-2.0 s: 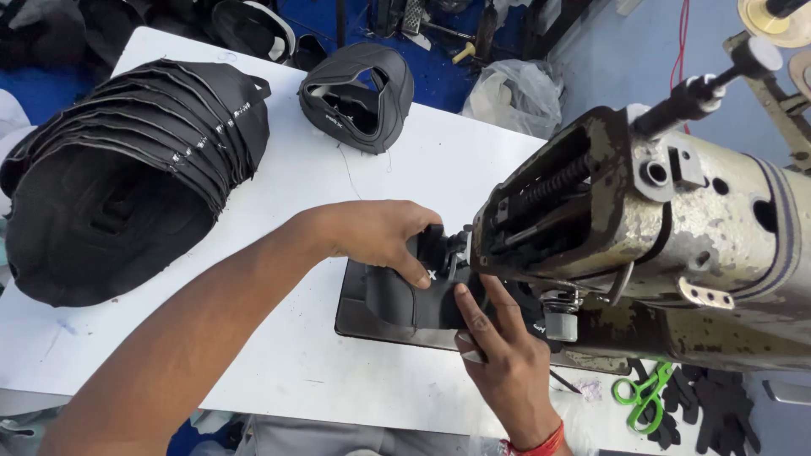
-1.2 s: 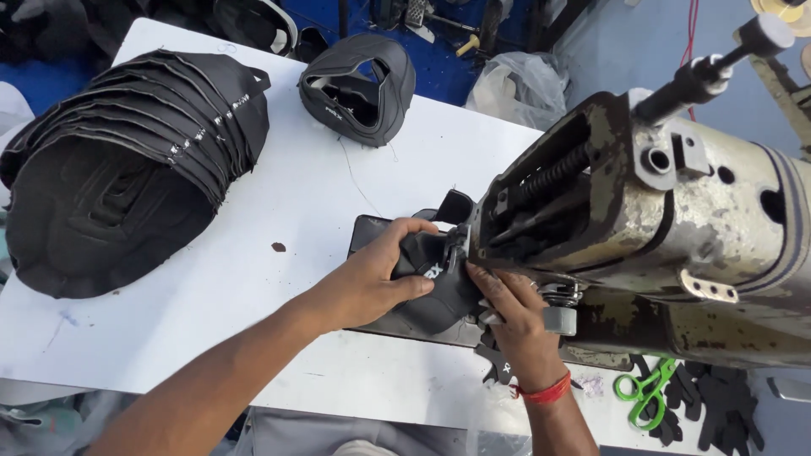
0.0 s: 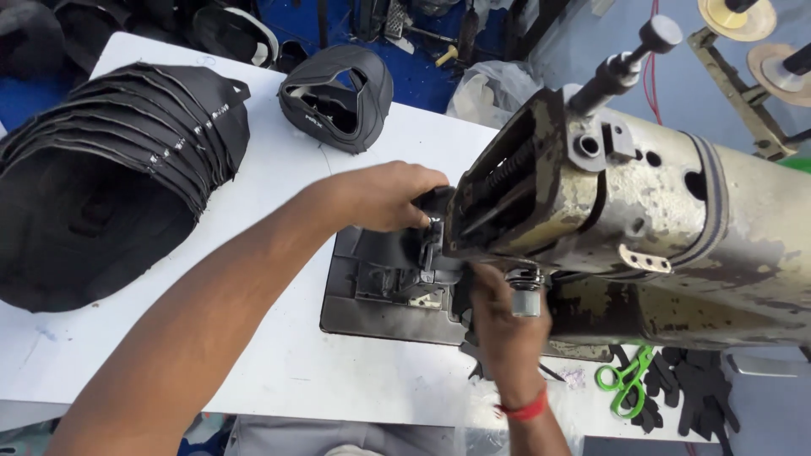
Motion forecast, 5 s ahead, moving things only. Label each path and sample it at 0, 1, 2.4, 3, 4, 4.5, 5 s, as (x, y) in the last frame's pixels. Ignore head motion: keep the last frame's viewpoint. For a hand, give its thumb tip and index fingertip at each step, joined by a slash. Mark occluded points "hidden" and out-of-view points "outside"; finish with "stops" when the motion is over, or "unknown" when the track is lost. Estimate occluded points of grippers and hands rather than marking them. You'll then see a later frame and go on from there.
black shoe upper: (408, 241) (400, 213) stops
black shoe upper: (86, 228) (124, 247) (431, 432) (459, 399) (438, 408) (423, 396) (422, 397)
black HRX logo patch: hidden hidden (500, 422) (444, 411) (429, 413) (420, 403) (420, 401)
small green thread snips: hidden (520, 307) (556, 401) (510, 454) (537, 431) (493, 383) (497, 378)
left hand: (426, 226)/(441, 204) (86, 296)/(40, 296) (418, 447)/(422, 390) (437, 402)/(423, 359) (432, 391)/(418, 372) (422, 387)/(411, 362) (423, 387)/(410, 360)
right hand: (482, 287)/(484, 267) (524, 275)/(514, 279) (519, 413)/(517, 407) (466, 433)/(473, 418) (496, 395)/(520, 359) (429, 407)/(467, 356) (436, 402)/(464, 362)

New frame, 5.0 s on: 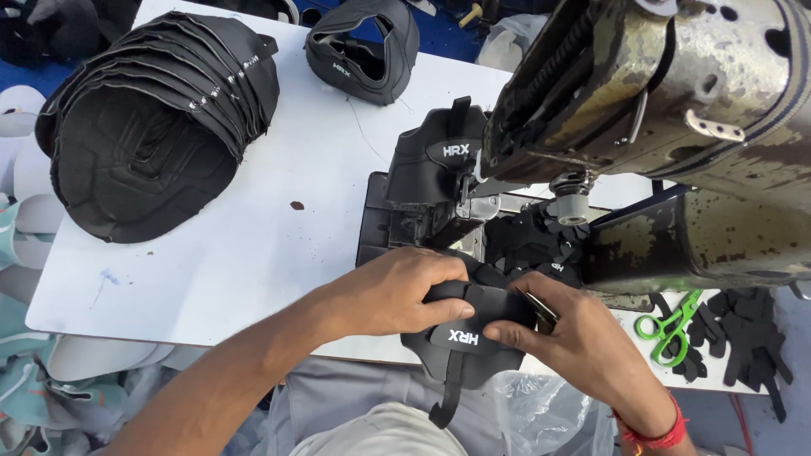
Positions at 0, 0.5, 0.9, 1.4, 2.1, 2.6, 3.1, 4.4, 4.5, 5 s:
black shoe upper: (466, 323) (469, 321) (469, 319) (466, 310) (453, 247) (454, 233) (452, 222) stops
black HRX logo patch: (464, 332) (466, 329) (466, 325) (463, 318) (450, 243) (448, 230) (447, 214) (444, 180) (444, 177) (434, 176)
small green thread snips: (542, 308) (543, 304) (543, 302) (540, 295) (522, 215) hidden hidden (518, 219) stops
left hand: (467, 315)/(452, 294) (470, 312)/(451, 291) (469, 309)/(451, 288) (458, 296)/(452, 285) (444, 222)/(432, 226) (445, 210)/(434, 213) (433, 209)/(439, 199) (447, 201)/(451, 156) (448, 192)/(454, 156) (440, 192)/(428, 155)
right hand: (481, 331)/(506, 297) (485, 327)/(511, 285) (487, 326)/(510, 285) (485, 317)/(510, 267) (470, 244)/(494, 202) (482, 244)/(484, 212) (502, 230)/(472, 216) (483, 213)/(500, 214) (486, 215)/(506, 216) (501, 212)/(493, 196)

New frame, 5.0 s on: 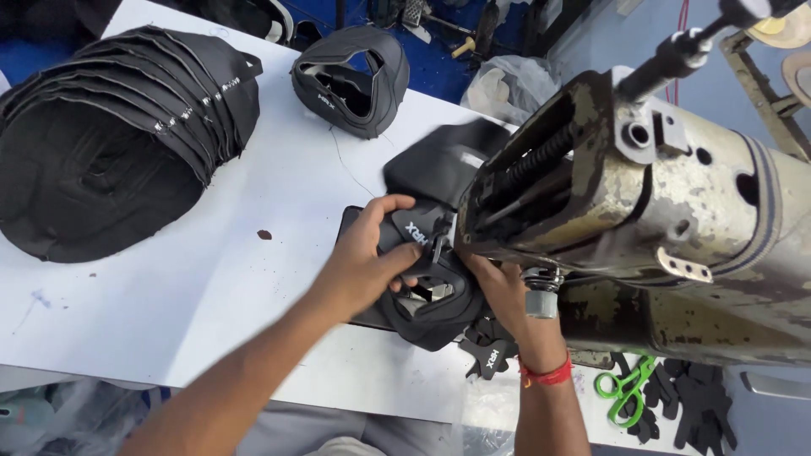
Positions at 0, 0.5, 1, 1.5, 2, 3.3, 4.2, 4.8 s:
black shoe upper: (441, 162) (441, 162) (441, 162) (383, 210) (330, 202) hidden hidden hidden
black shoe upper: (424, 276) (414, 268) (429, 272) (419, 293) (419, 293) (425, 292) (430, 301) (431, 300)
black HRX logo patch: (416, 232) (415, 242) (419, 246) (419, 277) (419, 277) (421, 277) hidden hidden
small green thread snips: (498, 288) (503, 294) (509, 300) (491, 319) (469, 342) (528, 343) (495, 296) (505, 292)
left hand: (420, 250)/(413, 207) (422, 269)/(395, 222) (397, 270)/(392, 250) (373, 273)/(358, 250) (329, 234)/(313, 224) (411, 272)/(419, 235) (428, 284)/(430, 271) (419, 273)/(432, 264)
right hand: (479, 267)/(473, 251) (474, 294)/(474, 268) (486, 291)/(497, 273) (553, 322)/(527, 312) (425, 329)/(469, 300) (508, 341)/(499, 321) (457, 299)/(458, 303) (454, 295)/(480, 298)

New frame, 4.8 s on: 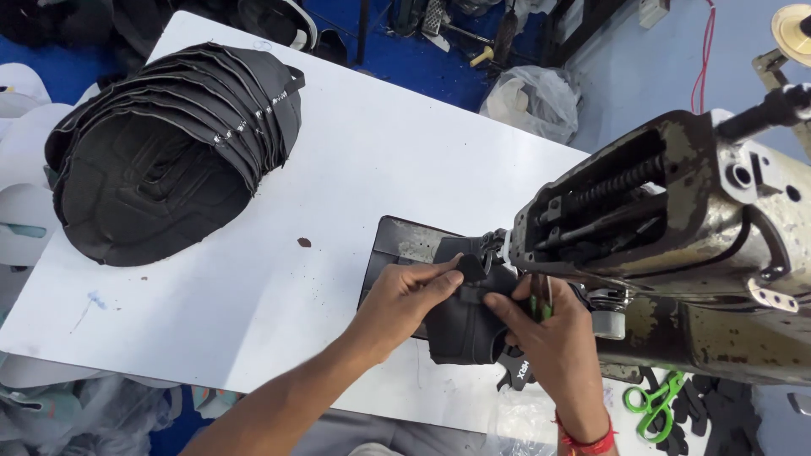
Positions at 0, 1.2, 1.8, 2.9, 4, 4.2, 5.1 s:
black shoe upper: (466, 304) (467, 306) (470, 305) (470, 303) (462, 297) (460, 292) (454, 269)
small green thread snips: (541, 298) (539, 298) (567, 315) (550, 345) (539, 294) stops
left hand: (456, 277)/(466, 268) (468, 293)/(463, 258) (477, 294)/(466, 257) (479, 294)/(463, 254) (452, 276)/(466, 280) (459, 283)/(464, 278) (462, 265)/(461, 256)
right hand: (489, 299)/(515, 303) (496, 293)/(495, 292) (534, 292)/(522, 293) (549, 288)/(530, 276) (488, 292)/(506, 273) (485, 293)/(500, 270) (489, 273)/(499, 286)

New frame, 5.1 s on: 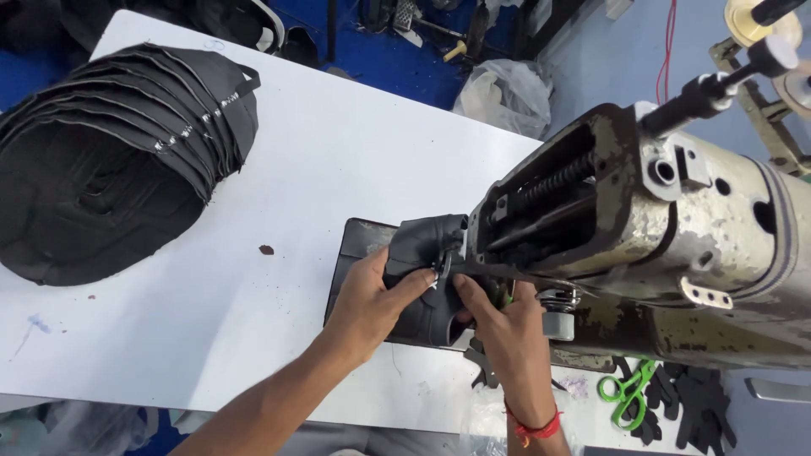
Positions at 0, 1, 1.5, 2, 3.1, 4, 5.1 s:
black shoe upper: (424, 279) (434, 254) (431, 250) (434, 245) (419, 281) (439, 278) (429, 239)
black HRX logo patch: (428, 275) (438, 247) (438, 239) (440, 236) (427, 269) (437, 270) hidden
small green thread snips: (507, 298) (471, 353) (487, 337) (487, 336) (464, 340) (490, 310) (486, 305)
left hand: (431, 275)/(431, 265) (437, 272)/(437, 232) (436, 266)/(429, 226) (437, 263)/(431, 219) (423, 290)/(430, 248) (435, 285)/(440, 235) (455, 225)/(470, 192)
right hand: (461, 281)/(472, 293) (444, 329)/(454, 301) (458, 310)/(466, 281) (457, 310)/(465, 278) (471, 324)/(461, 284) (494, 296)/(475, 262) (489, 304)/(492, 267)

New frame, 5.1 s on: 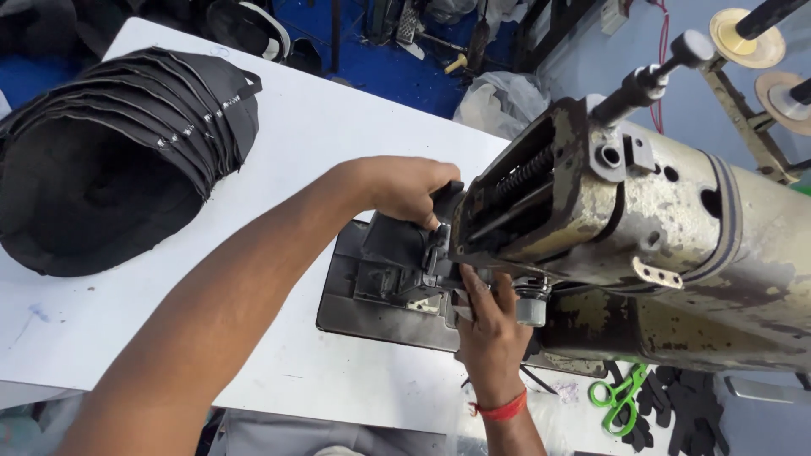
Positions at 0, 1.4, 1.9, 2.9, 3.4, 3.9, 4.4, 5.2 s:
black shoe upper: (96, 203) (96, 203) (121, 217) (288, 380) (425, 426) (438, 402) (423, 404) (420, 415)
black HRX logo patch: hidden hidden hidden (497, 403) (504, 409) (428, 429) (417, 429) (415, 438)
small green thread snips: (463, 305) hidden hidden (545, 421) (546, 423) outside (494, 429) (498, 425)
left hand: (433, 227)/(450, 197) (309, 319)/(306, 302) (79, 266)/(17, 251) (323, 432)/(316, 398) outside/(411, 402) (420, 421)/(403, 375) (421, 424)/(394, 391) (420, 412)/(399, 390)
right hand: (466, 305)/(467, 268) (548, 282)/(553, 283) (556, 289)/(554, 285) (509, 414)/(507, 416) (505, 410)/(497, 409) (451, 454)/(466, 419) (437, 428)/(452, 429) (438, 447)/(460, 365)

